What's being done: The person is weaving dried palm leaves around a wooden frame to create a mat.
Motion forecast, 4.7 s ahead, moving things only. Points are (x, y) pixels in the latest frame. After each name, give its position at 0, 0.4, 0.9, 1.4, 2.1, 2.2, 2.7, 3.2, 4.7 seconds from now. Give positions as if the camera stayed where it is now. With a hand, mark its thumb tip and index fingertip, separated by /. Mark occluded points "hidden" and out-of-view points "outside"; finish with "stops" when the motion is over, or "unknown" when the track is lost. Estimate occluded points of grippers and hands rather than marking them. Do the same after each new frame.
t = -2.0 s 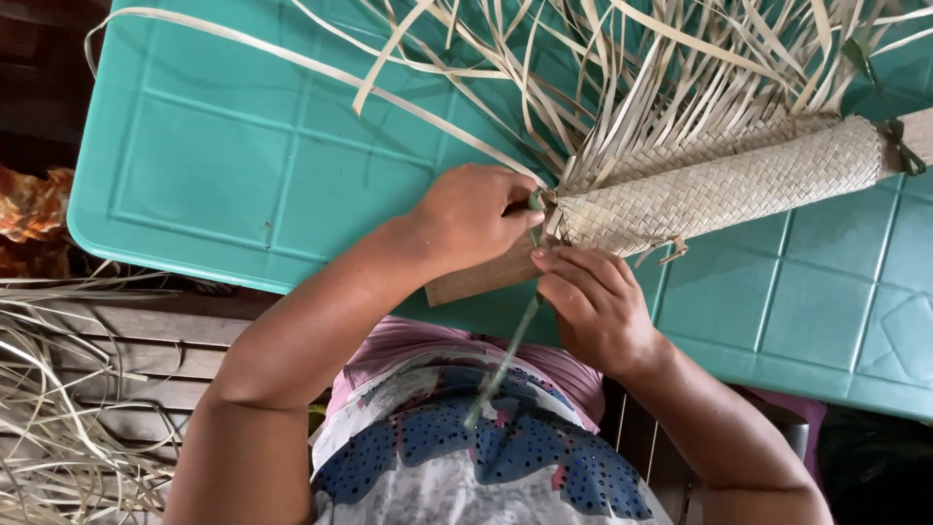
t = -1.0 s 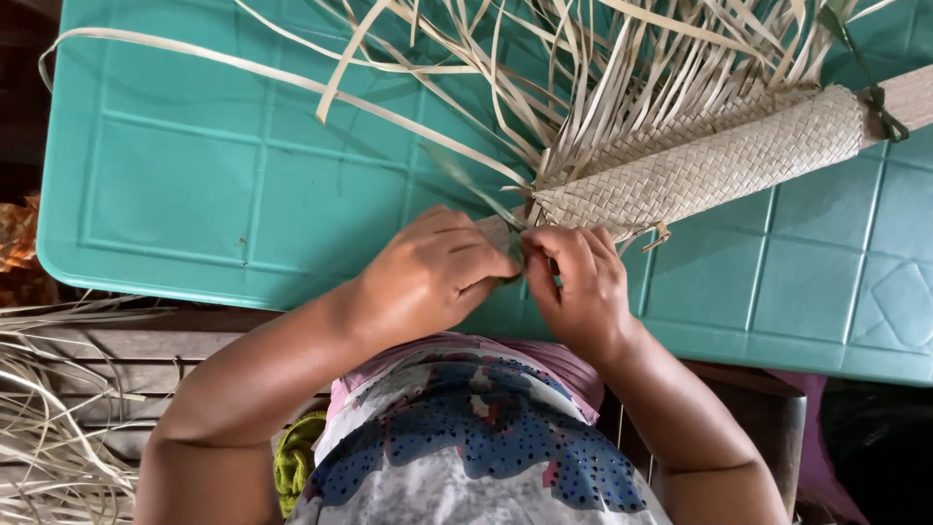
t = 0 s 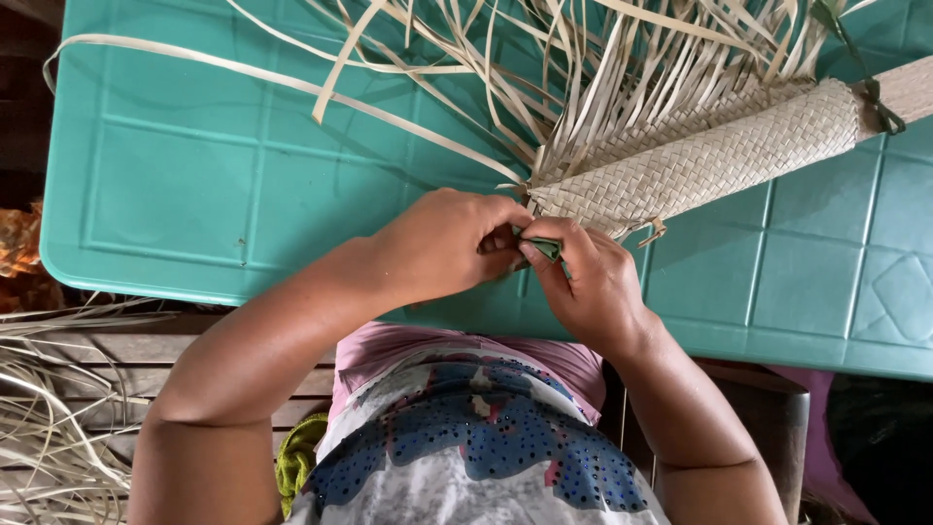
palm-leaf weaving in a wooden slat frame: (675, 162) (675, 162) (675, 162) (675, 162) (675, 162) (675, 162) (686, 159) (689, 169) (694, 190)
green tying strip: (531, 244) (521, 246) (515, 258) (509, 236) (513, 235) (514, 235) (513, 222) (516, 245) (448, 223)
left hand: (515, 252)/(533, 228) (523, 240)/(527, 233) (520, 249)/(515, 242) (487, 202)/(468, 202) (475, 188)/(456, 194) (474, 187)/(455, 197) (494, 289)/(529, 198) (491, 307)/(523, 223) (396, 261)/(406, 238)
right hand: (527, 242)/(527, 229) (532, 242)/(539, 224) (523, 249)/(530, 223) (531, 261)/(522, 247) (540, 277)/(549, 293) (539, 278)/(549, 294) (654, 278)/(659, 252) (707, 237)/(680, 187) (648, 237)/(654, 207)

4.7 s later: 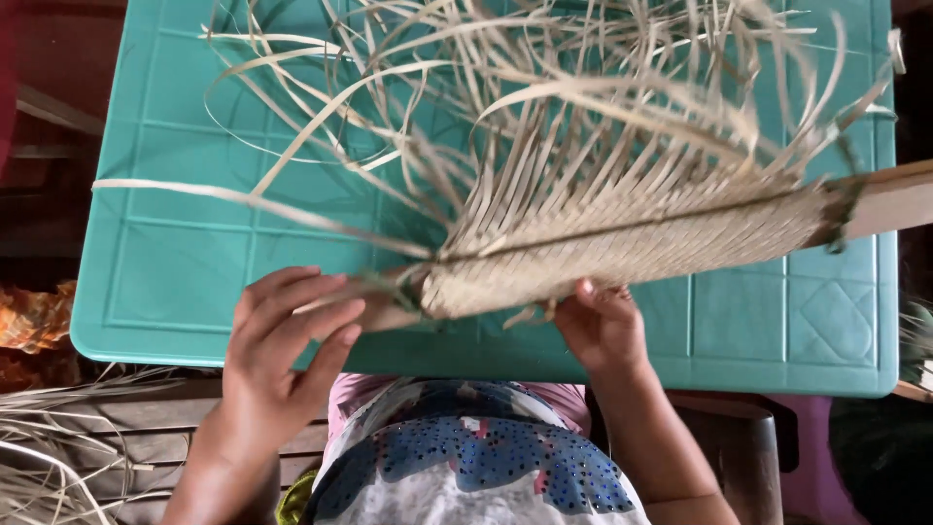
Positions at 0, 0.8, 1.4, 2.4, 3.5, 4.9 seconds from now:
palm-leaf weaving in a wooden slat frame: (612, 245) (569, 228) (541, 216) (557, 187) (579, 217) (586, 264)
green tying strip: (399, 289) (386, 286) (377, 285) (402, 303) (416, 344) (452, 397)
left hand: (349, 324)/(355, 306) (436, 354)/(436, 212) (361, 308)/(397, 278) (408, 439)/(420, 404) (403, 378)/(395, 334) (305, 263)/(338, 279)

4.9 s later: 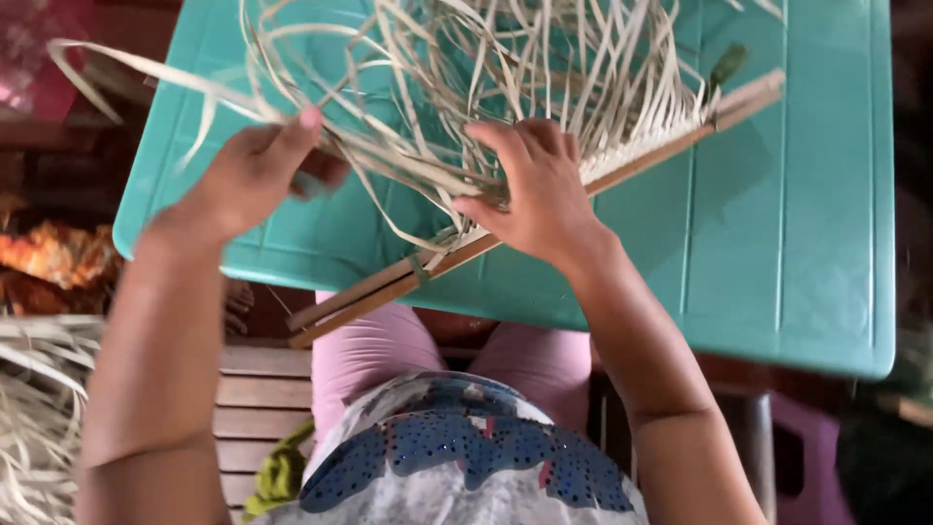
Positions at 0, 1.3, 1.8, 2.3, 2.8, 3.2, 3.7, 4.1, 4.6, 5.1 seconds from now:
palm-leaf weaving in a wooden slat frame: (571, 178) (582, 178) (594, 169) (590, 167) (584, 177) (585, 178) (584, 180) (585, 178) (586, 175) (591, 181)
left hand: (320, 134)/(348, 171) (473, 214)/(465, 207) (492, 247)/(486, 213) (482, 239)/(489, 216) (482, 246)/(481, 219) (473, 241)/(449, 246) (485, 233)/(442, 235) (485, 232)/(446, 240) (481, 233)/(445, 240) (483, 238)/(471, 234)
right hand: (457, 201)/(466, 137) (541, 237)/(537, 229) (505, 206)/(504, 171) (516, 192)/(514, 181) (493, 223)/(506, 216) (560, 226)/(549, 235) (594, 224)/(567, 243) (542, 222)/(540, 217) (523, 213)/(520, 210) (523, 282)/(510, 279)

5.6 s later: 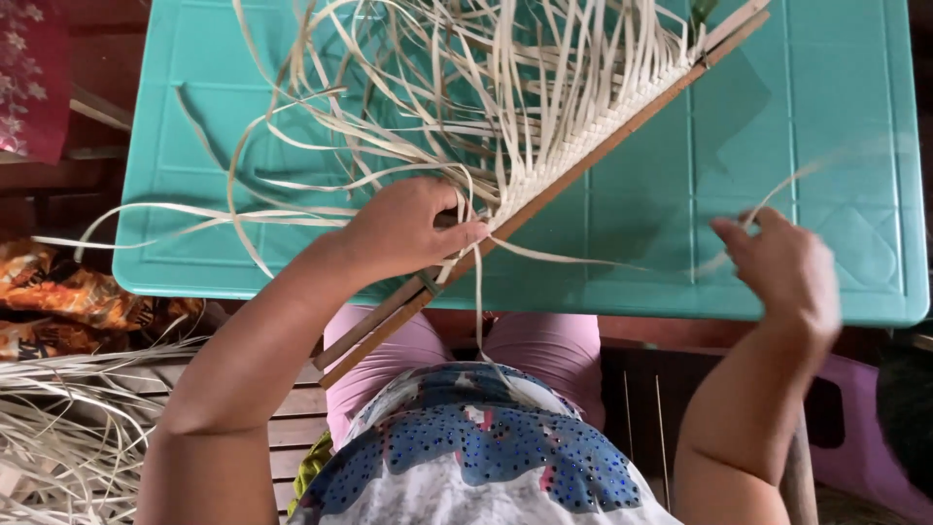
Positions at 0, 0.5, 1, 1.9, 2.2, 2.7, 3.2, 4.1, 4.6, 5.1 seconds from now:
palm-leaf weaving in a wooden slat frame: (571, 153) (568, 159) (573, 154) (549, 157) (548, 157) (561, 156) (567, 157) (553, 142) (568, 151) (569, 155)
left hand: (480, 228)/(429, 227) (473, 199)/(446, 175) (420, 162)/(408, 162) (462, 222)/(434, 236) (466, 228)/(428, 241) (478, 228)/(431, 235) (475, 229)/(436, 234) (478, 225)/(461, 239) (474, 218)/(475, 218) (395, 213)/(347, 242)
right hand: (727, 211)/(743, 227) (494, 212)/(487, 208) (430, 69)/(432, 86) (485, 249)/(488, 224) (490, 244)/(493, 232) (482, 262)/(492, 249) (531, 149)/(530, 162) (475, 238)/(475, 230) (377, 125)/(424, 133) (504, 91)/(542, 139)

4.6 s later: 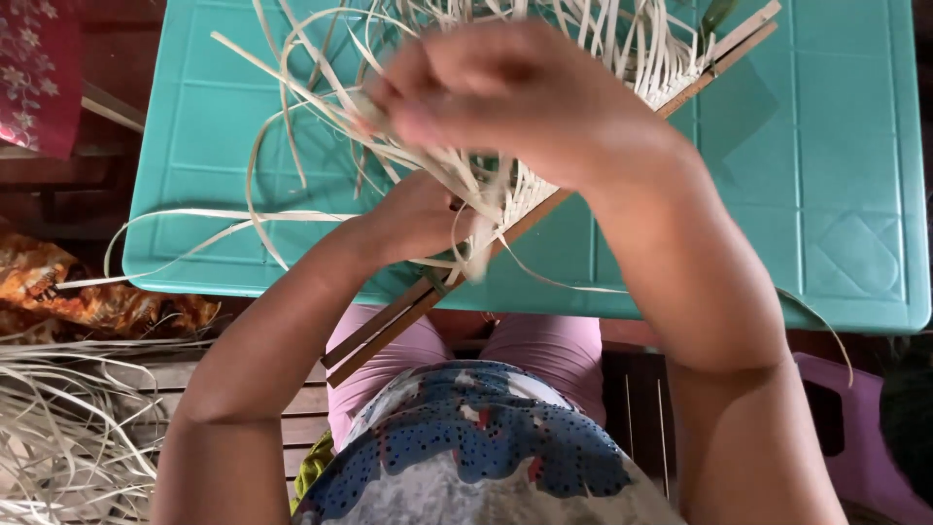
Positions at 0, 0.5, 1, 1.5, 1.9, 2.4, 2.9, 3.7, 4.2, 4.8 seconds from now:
palm-leaf weaving in a wooden slat frame: (576, 157) (577, 162) (607, 151) (596, 156) (594, 154) (591, 155) (588, 158) (591, 158) (594, 149) (579, 157)
left hand: (479, 221)/(481, 220) (403, 215)/(355, 242) (441, 242)/(459, 198) (472, 225)/(462, 219) (481, 223)/(466, 219) (477, 215)/(466, 221) (481, 215)/(472, 221) (480, 222)/(469, 221) (495, 219)/(490, 215) (493, 220)/(487, 224)
right hand: (396, 130)/(440, 139) (515, 99)/(552, 146) (492, 201)/(495, 217) (520, 180)/(523, 194) (508, 244)/(508, 252) (559, 259)/(555, 265) (496, 259)/(499, 253) (573, 137)/(562, 130) (519, 209)/(514, 202) (514, 221)/(509, 209)

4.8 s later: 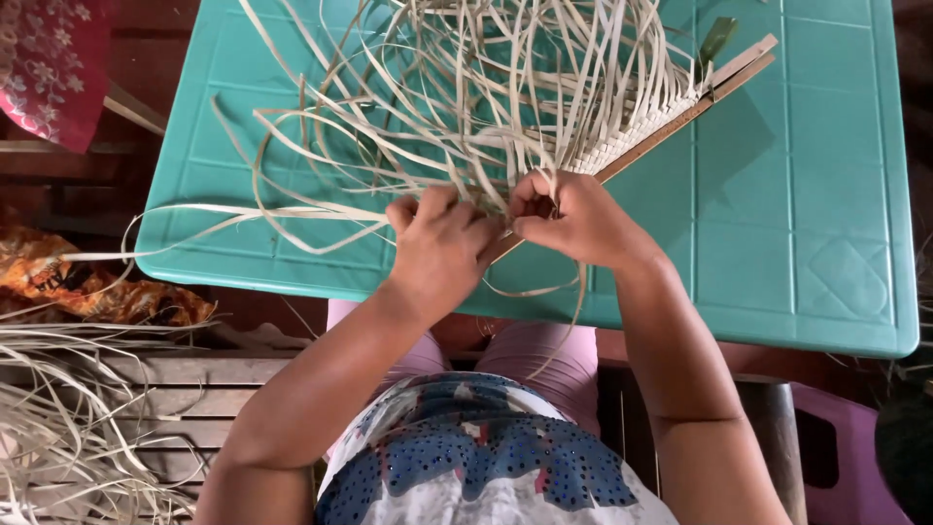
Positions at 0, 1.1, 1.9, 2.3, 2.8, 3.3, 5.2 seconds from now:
palm-leaf weaving in a wooden slat frame: (580, 169) (584, 170) (578, 171) (577, 169) (575, 168) (573, 171) (617, 165)
left hand: (496, 226)/(490, 230) (499, 229)/(495, 232) (508, 233)/(484, 238) (502, 241)/(492, 198) (510, 240)/(489, 160) (510, 237)/(482, 144) (148, 193)/(148, 211)
right hand: (516, 228)/(512, 217) (538, 270)/(545, 256) unknown

